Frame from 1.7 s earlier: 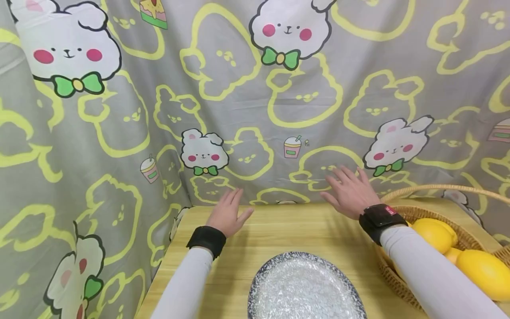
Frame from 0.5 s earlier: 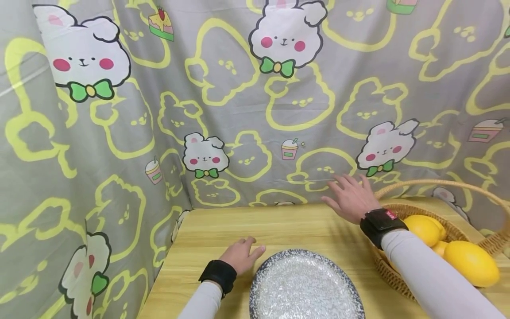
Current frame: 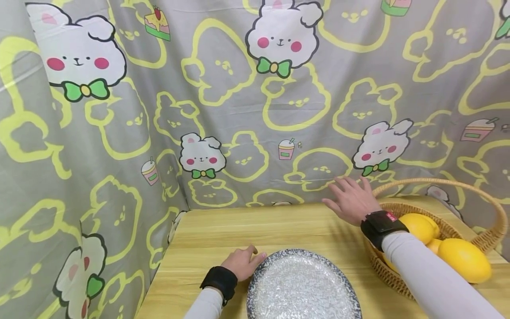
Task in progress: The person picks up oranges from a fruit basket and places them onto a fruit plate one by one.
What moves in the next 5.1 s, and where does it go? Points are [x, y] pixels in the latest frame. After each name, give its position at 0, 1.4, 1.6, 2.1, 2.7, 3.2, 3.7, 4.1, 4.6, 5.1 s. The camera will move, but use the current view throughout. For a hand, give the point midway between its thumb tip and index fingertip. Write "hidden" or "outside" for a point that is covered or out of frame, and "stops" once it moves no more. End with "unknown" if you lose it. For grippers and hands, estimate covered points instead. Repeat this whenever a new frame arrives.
left hand: [266, 255] [268, 266] [268, 265] [267, 264] [267, 262] stops
right hand: [333, 193] [337, 205] [337, 212] [350, 224] [385, 239] [381, 245] [388, 240] stops

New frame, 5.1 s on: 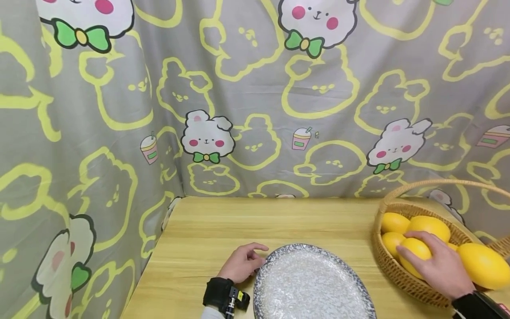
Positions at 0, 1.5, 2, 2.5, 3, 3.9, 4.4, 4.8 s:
yellow oval citrus fruit: [417, 257] [335, 264] [332, 263] [331, 263] [336, 263] stops
right hand: [408, 240] [324, 263] [322, 261] [318, 260] [345, 241] [422, 224] [443, 226] [434, 232]

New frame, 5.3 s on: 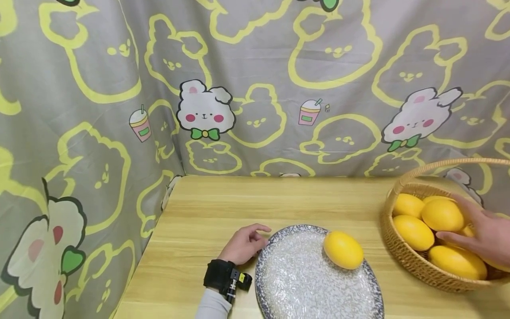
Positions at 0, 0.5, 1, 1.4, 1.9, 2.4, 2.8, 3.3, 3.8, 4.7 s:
yellow oval citrus fruit: [444, 215] [444, 217] [444, 219] [444, 218] [444, 217] [448, 217] [441, 213] [427, 216] [403, 222] [385, 223]
right hand: [454, 212] [449, 214] [449, 217] [448, 217] [448, 216] [456, 215] [445, 215] [436, 218] [409, 227] [392, 227]

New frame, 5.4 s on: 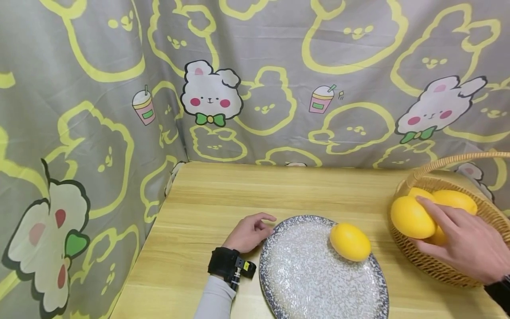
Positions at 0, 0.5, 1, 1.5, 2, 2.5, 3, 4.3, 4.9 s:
yellow oval citrus fruit: [413, 217] [409, 218] [408, 219] [407, 221] [406, 221] [399, 223] [386, 228] [373, 271] [371, 281]
right hand: [420, 223] [417, 225] [415, 227] [414, 228] [410, 229] [403, 229] [393, 232] [378, 276] [374, 288]

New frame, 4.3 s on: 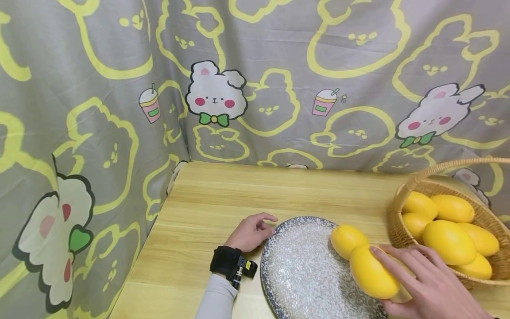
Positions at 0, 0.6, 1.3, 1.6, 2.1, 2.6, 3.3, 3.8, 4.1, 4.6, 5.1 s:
yellow oval citrus fruit: [375, 271] [372, 282] [372, 284] [372, 285] [372, 283] [371, 283] [370, 283] [371, 284] [371, 285] stops
right hand: [380, 276] [375, 288] [373, 289] [373, 288] [373, 287] [371, 286] [371, 286] [372, 286] [371, 288] [372, 290] [376, 293]

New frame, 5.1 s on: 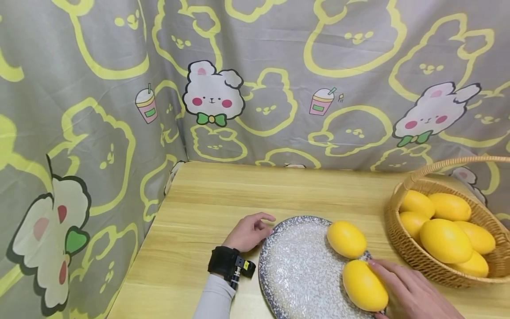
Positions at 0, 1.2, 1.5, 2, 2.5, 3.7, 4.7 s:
right hand: [374, 292] [437, 229] stops

